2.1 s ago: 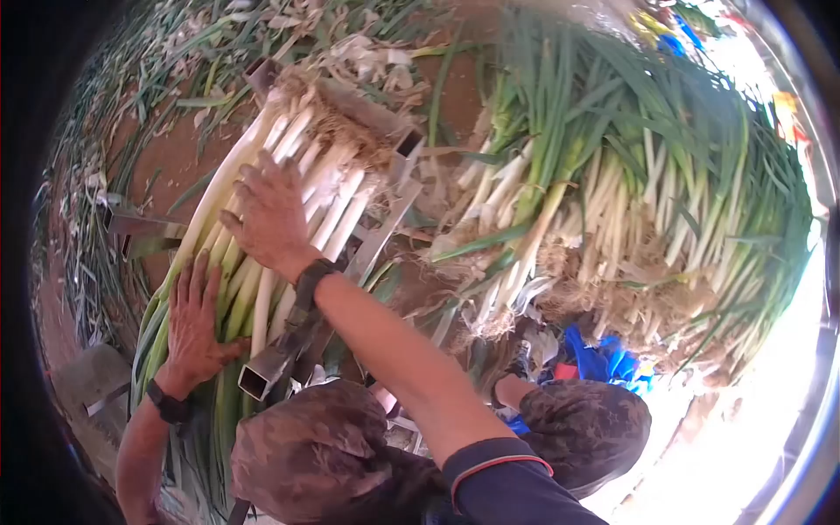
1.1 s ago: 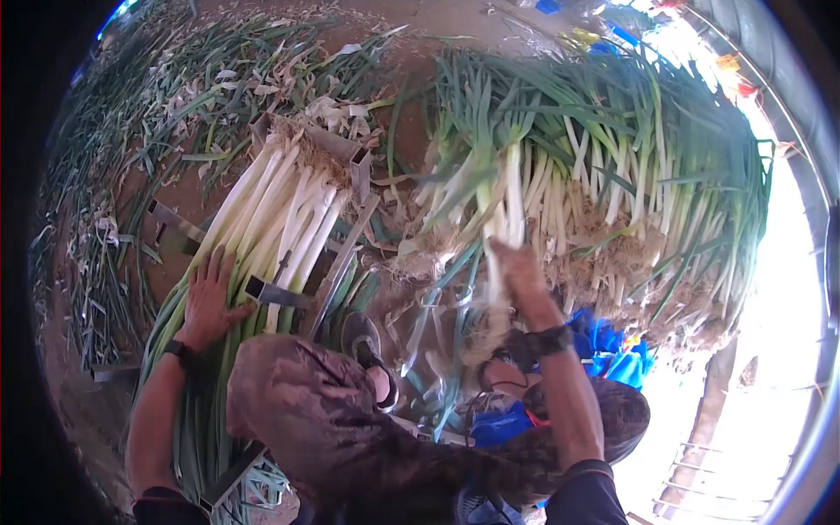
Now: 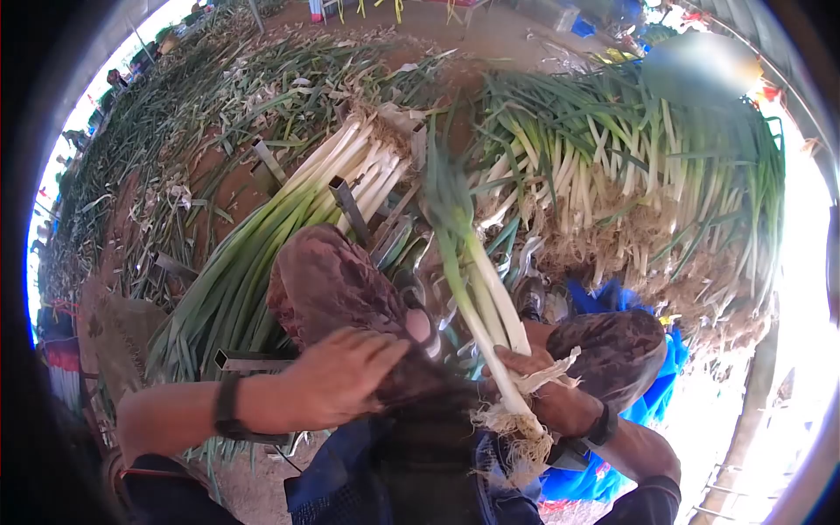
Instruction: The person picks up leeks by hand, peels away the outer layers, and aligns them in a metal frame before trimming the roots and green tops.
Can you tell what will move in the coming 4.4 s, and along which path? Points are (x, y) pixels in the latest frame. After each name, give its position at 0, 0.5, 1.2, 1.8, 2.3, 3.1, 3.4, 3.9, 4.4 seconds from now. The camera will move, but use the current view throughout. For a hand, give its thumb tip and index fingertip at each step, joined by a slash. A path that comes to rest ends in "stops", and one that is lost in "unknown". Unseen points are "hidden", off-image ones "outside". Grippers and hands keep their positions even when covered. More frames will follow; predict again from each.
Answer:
bunch of three leeks: (467, 260) (526, 354) (649, 274) (658, 293) (677, 287) (710, 292) (702, 267) (646, 293) (620, 279)
left hand: (380, 402)/(403, 341) (512, 368)/(532, 325) (654, 241)/(654, 187) (653, 333)/(651, 288) (531, 326)/(503, 313) (523, 352)/(526, 344) (471, 313)/(474, 288) (632, 255)/(628, 226) (582, 306)/(590, 278)
right hand: (504, 355)/(485, 371) (541, 442)/(521, 433) (745, 199)/(722, 150) (731, 204)/(702, 130) (772, 200)/(759, 121) (816, 231)/(813, 189) (811, 201)/(804, 161) (755, 167)/(737, 137) (742, 162)/(702, 129)

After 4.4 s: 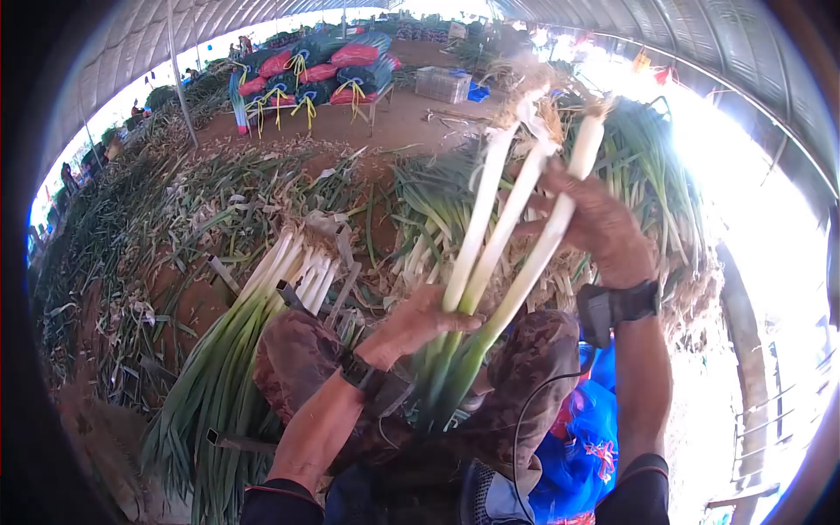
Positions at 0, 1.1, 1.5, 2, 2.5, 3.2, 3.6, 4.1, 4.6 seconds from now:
bunch of three leeks: (480, 289) (428, 176) (87, 246) (197, 366) (282, 314) (298, 310) (304, 301) (307, 298) (306, 308)
left hand: (479, 324)/(483, 304) (454, 202)/(458, 172) (106, 261)/(100, 204) (197, 401)/(197, 389) (275, 344)/(266, 339) (300, 330)/(295, 315) (306, 327)/(304, 304) (306, 319)/(300, 300) (294, 353)/(291, 327)

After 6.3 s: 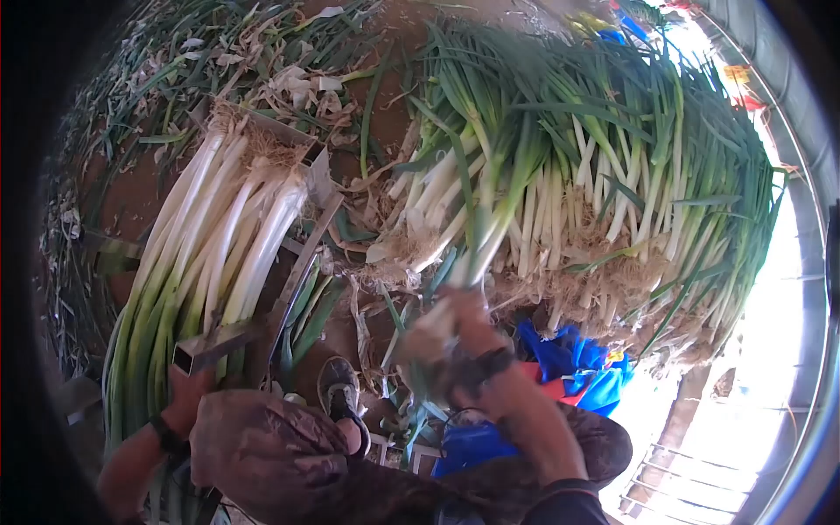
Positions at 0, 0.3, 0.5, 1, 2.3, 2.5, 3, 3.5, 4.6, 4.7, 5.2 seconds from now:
bunch of leeks with curved stalks: (491, 226) (448, 291) (471, 373) outside outside outside outside outside hidden hidden (153, 372)
left hand: (222, 383)/(207, 352) (227, 370)/(213, 337) (204, 393)/(195, 358) outside/(475, 514) outside outside outside outside/(614, 523) unknown
right hand: (444, 290)/(446, 288) (379, 379)/(385, 380) (420, 457)/(423, 452) outside outside/(697, 524) (747, 434)/(739, 422) unknown

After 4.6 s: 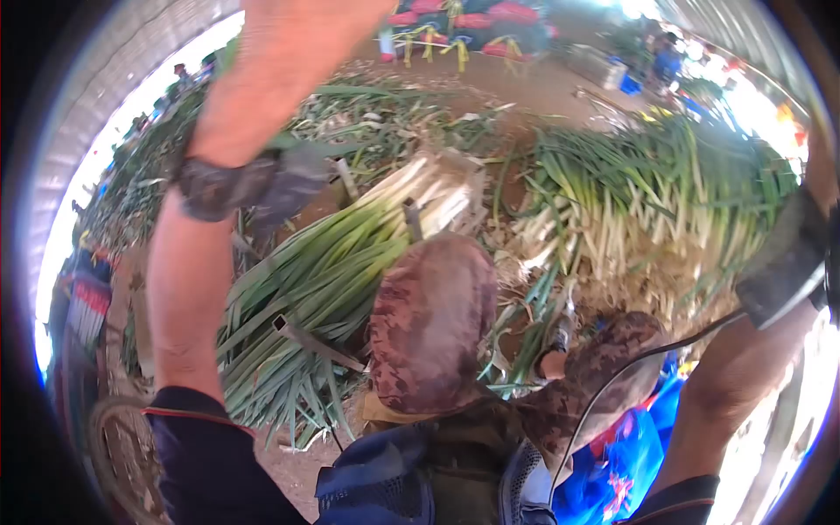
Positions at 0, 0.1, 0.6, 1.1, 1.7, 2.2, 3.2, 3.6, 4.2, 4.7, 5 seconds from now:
bunch of leeks with curved stalks: hidden hidden (366, 220) (401, 225) (407, 218) stops
bunch of straight leeks: hidden hidden hidden hidden hidden (587, 209) (578, 220) (537, 196) (509, 193) (521, 195) (531, 194)
left hand: outside outside (343, 245)/(347, 220) (397, 237)/(389, 215) (392, 236)/(397, 214) (392, 245)/(393, 222) (395, 247)/(393, 217) (395, 245)/(394, 216) (401, 241)/(400, 212) (394, 238)/(394, 216) (390, 238)/(393, 215)

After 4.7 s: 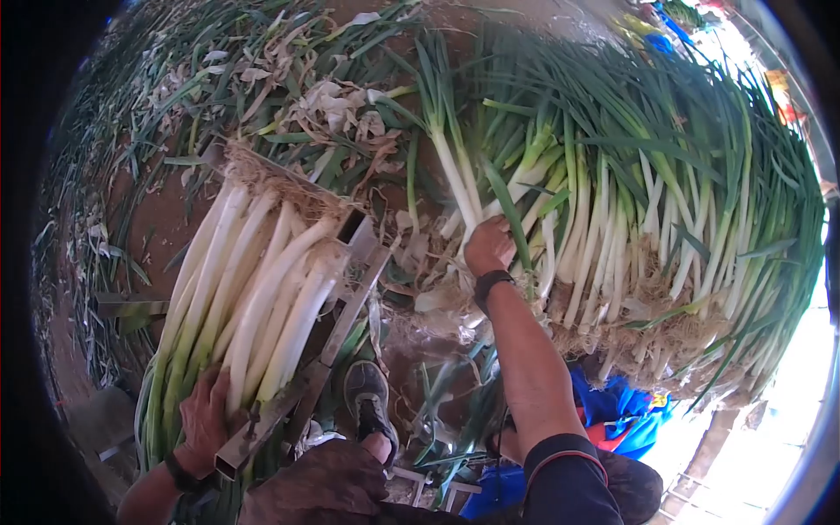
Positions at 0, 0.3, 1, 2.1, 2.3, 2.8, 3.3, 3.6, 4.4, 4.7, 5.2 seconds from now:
bunch of straight leeks: (457, 171) (477, 177) (506, 346) (463, 462) (447, 470) (433, 484) (418, 454) (425, 466) outside outside outside
single thin leek: hidden hidden (557, 340) (535, 431) (512, 437) (514, 442) outside outside (589, 428) stops
left hand: (242, 415)/(222, 369) (237, 417)/(220, 370) (243, 430)/(222, 388) (456, 510)/(464, 499) (452, 502)/(466, 502) outside/(450, 514) (441, 495)/(439, 489) (435, 508)/(437, 501) outside outside outside
right hand: (473, 236)/(499, 222) (503, 253)/(517, 250) (567, 416)/(576, 404) (481, 503)/(495, 485) (442, 524)/(459, 504) outside/(452, 511) outside outside (599, 456)/(625, 439) outside outside

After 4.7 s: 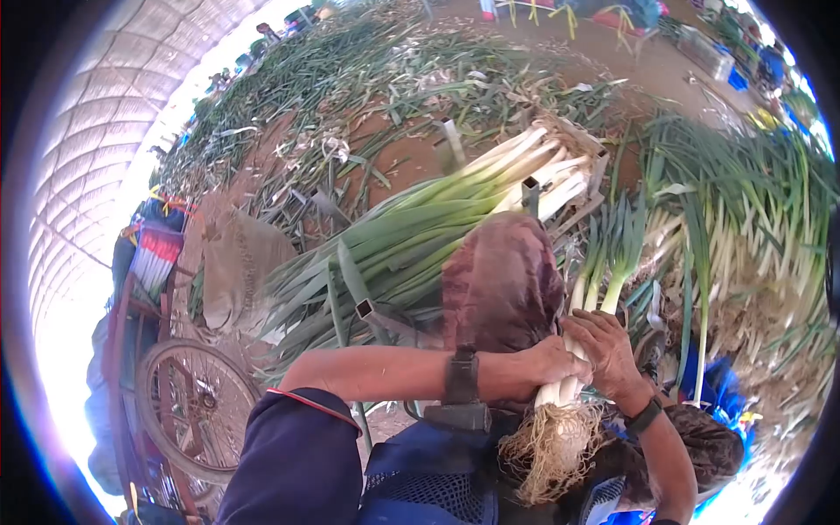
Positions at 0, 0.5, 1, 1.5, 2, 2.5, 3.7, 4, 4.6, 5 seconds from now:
bunch of straight leeks: (593, 295) (634, 255) (706, 284) (716, 334) (726, 312) (742, 279) (690, 276) (697, 285) (700, 285) (690, 292)
left hand: (582, 374)/(585, 375) (431, 260)/(435, 255) (213, 186)/(244, 147) (686, 366)/(713, 283) (686, 336)/(702, 304) (697, 344)/(702, 325) (679, 328)/(685, 306) (678, 327)/(682, 304) (679, 333)/(682, 307) (674, 333)/(679, 307)
right hand: (567, 361)/(571, 323) (664, 274)/(672, 242) (808, 232)/(808, 183) unknown

